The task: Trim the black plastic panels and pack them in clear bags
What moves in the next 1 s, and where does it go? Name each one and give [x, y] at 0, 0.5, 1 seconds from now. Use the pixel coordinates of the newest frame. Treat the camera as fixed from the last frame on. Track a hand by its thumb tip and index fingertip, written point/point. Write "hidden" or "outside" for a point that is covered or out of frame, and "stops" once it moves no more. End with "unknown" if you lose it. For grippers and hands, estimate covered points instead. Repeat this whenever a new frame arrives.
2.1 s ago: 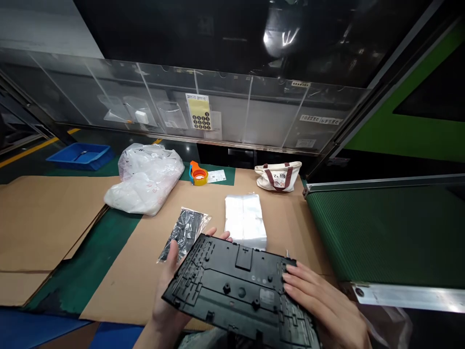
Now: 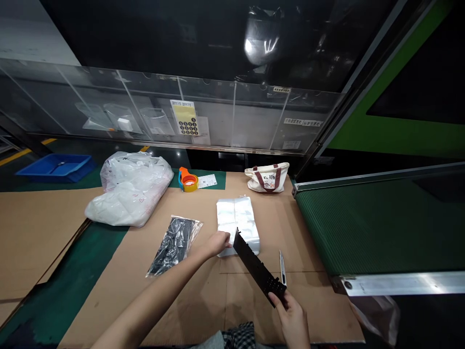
left hand: [231, 244]/[226, 244] [233, 234]/[229, 239] [223, 238]/[223, 238]
right hand: [271, 293]/[271, 289] [265, 290]/[267, 287] [280, 287]/[279, 282]

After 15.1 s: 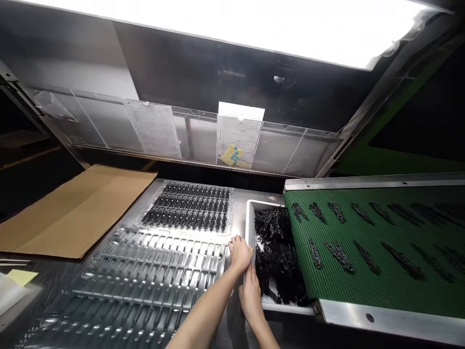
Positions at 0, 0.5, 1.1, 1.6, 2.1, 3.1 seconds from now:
white bin of small black parts: [280, 255] [274, 254] [268, 255] [266, 255] [263, 254] [260, 252]
left hand: [249, 246]/[246, 242] [241, 244]/[238, 241] [234, 244]/[230, 242] [229, 244]/[226, 242] [227, 243]/[224, 242] [223, 243]/[220, 244]
right hand: [248, 289]/[249, 265] [239, 290]/[241, 264] [229, 292]/[232, 263] [223, 292]/[227, 263] [220, 291]/[225, 262] [213, 290]/[220, 261]

